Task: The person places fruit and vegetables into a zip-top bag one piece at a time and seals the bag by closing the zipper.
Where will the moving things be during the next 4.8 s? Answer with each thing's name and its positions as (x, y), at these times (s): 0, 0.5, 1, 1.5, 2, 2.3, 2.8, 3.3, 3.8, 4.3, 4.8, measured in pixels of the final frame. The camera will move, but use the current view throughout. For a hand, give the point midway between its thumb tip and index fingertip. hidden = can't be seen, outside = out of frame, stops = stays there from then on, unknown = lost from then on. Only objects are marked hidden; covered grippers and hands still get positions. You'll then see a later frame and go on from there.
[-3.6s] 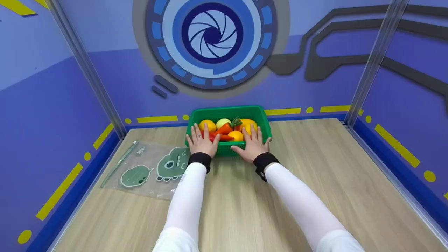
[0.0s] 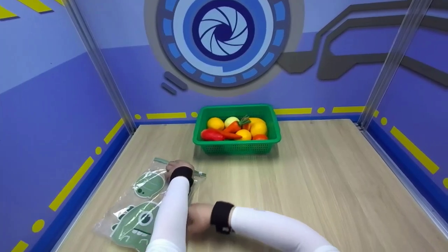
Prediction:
clear zip-top bag with green monster print: (146, 204) (149, 200) (160, 201) (158, 195) (164, 180) (166, 177) (169, 175) stops
green plastic basket: (237, 130) (237, 130) (237, 130) (237, 130) (237, 130) (237, 130) (237, 130) (237, 129) (242, 133) (253, 146) (260, 159)
left hand: (185, 169) (195, 174) (204, 180) (187, 167) (188, 152) (188, 150) (194, 149) stops
right hand: (191, 231) (206, 177) (203, 181) (199, 176) (213, 171) (217, 171) (227, 153) (237, 145) (242, 151) (254, 167) (263, 185)

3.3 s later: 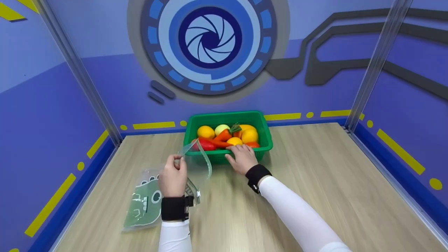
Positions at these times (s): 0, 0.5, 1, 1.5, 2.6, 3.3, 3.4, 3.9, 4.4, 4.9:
green plastic basket: (228, 137) (233, 142) (245, 155) (253, 168) (259, 176) stops
carrot without leaves: (220, 144) (220, 144) (220, 144) (220, 144) (220, 144) (237, 182) (237, 181) (241, 179) (240, 163) (234, 171)
left hand: (185, 161) (182, 161) (183, 161) (186, 161) (192, 161) (195, 160) stops
right hand: (229, 154) (234, 160) (247, 177) (257, 196) (260, 190) (242, 187) (242, 188) (245, 181) (246, 170) (240, 176)

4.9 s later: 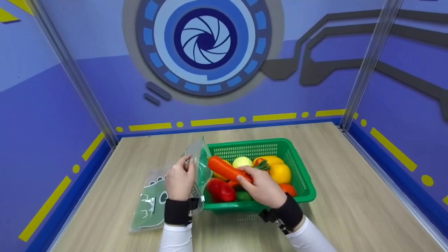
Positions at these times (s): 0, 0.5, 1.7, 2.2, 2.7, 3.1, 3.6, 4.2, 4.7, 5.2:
carrot without leaves: (231, 172) (213, 177) hidden hidden hidden hidden hidden hidden hidden hidden
carrot with green leaves: (234, 183) (234, 183) (234, 183) (234, 183) (234, 183) (240, 178) (243, 180) (240, 173) (244, 157) (214, 174)
left hand: (195, 160) (202, 163) (202, 161) (200, 162) (200, 162) (201, 161) (201, 162) (200, 161) (200, 161) (204, 162)
right hand: (237, 176) (220, 179) (207, 173) (233, 164) (247, 158) (245, 175) (248, 181) (252, 173) (258, 162) (223, 179)

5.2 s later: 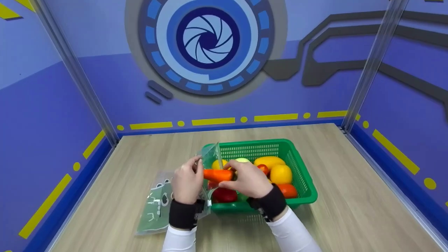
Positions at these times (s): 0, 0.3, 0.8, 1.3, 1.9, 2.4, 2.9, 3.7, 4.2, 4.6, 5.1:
clear zip-top bag with green monster print: (169, 195) (170, 195) (169, 196) (169, 197) (168, 197) (162, 197) (160, 197) (160, 197) (164, 198) stops
carrot with green leaves: (217, 175) (211, 176) (170, 191) hidden hidden hidden hidden hidden hidden hidden hidden
red mango: (223, 194) (223, 194) (223, 194) (223, 194) (223, 194) (223, 194) (216, 187) (230, 174) (218, 171) (208, 178) hidden
left hand: (204, 162) (206, 162) (205, 161) (203, 160) (202, 161) (193, 158) (190, 158) (191, 158) (199, 160) stops
right hand: (224, 179) (213, 180) (198, 184) (200, 180) (207, 176) (229, 169) (218, 191) (232, 174) (221, 172) (210, 179) (205, 193)

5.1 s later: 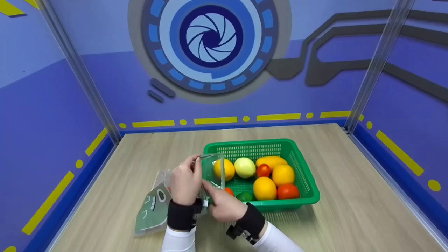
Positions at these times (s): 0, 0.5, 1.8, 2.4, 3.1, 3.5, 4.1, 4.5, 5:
round orange: (265, 188) (265, 188) (263, 189) (260, 191) (262, 188) (260, 184) (236, 176) (213, 177) (206, 175)
right hand: (207, 192) (214, 182) (259, 189) (259, 194) (259, 190) (255, 184) (232, 172) (211, 172) (205, 174)

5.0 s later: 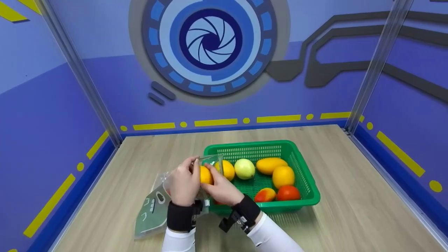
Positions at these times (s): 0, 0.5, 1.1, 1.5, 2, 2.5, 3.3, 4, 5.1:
round orange: (205, 176) (164, 218) stops
green lime: (244, 199) (244, 199) (244, 199) (244, 199) (244, 199) (243, 198) (241, 190) (241, 172) (224, 170)
right hand: (205, 176) (198, 184) (202, 183) (225, 160) (236, 171) (238, 199) (238, 195) (236, 170) (218, 168)

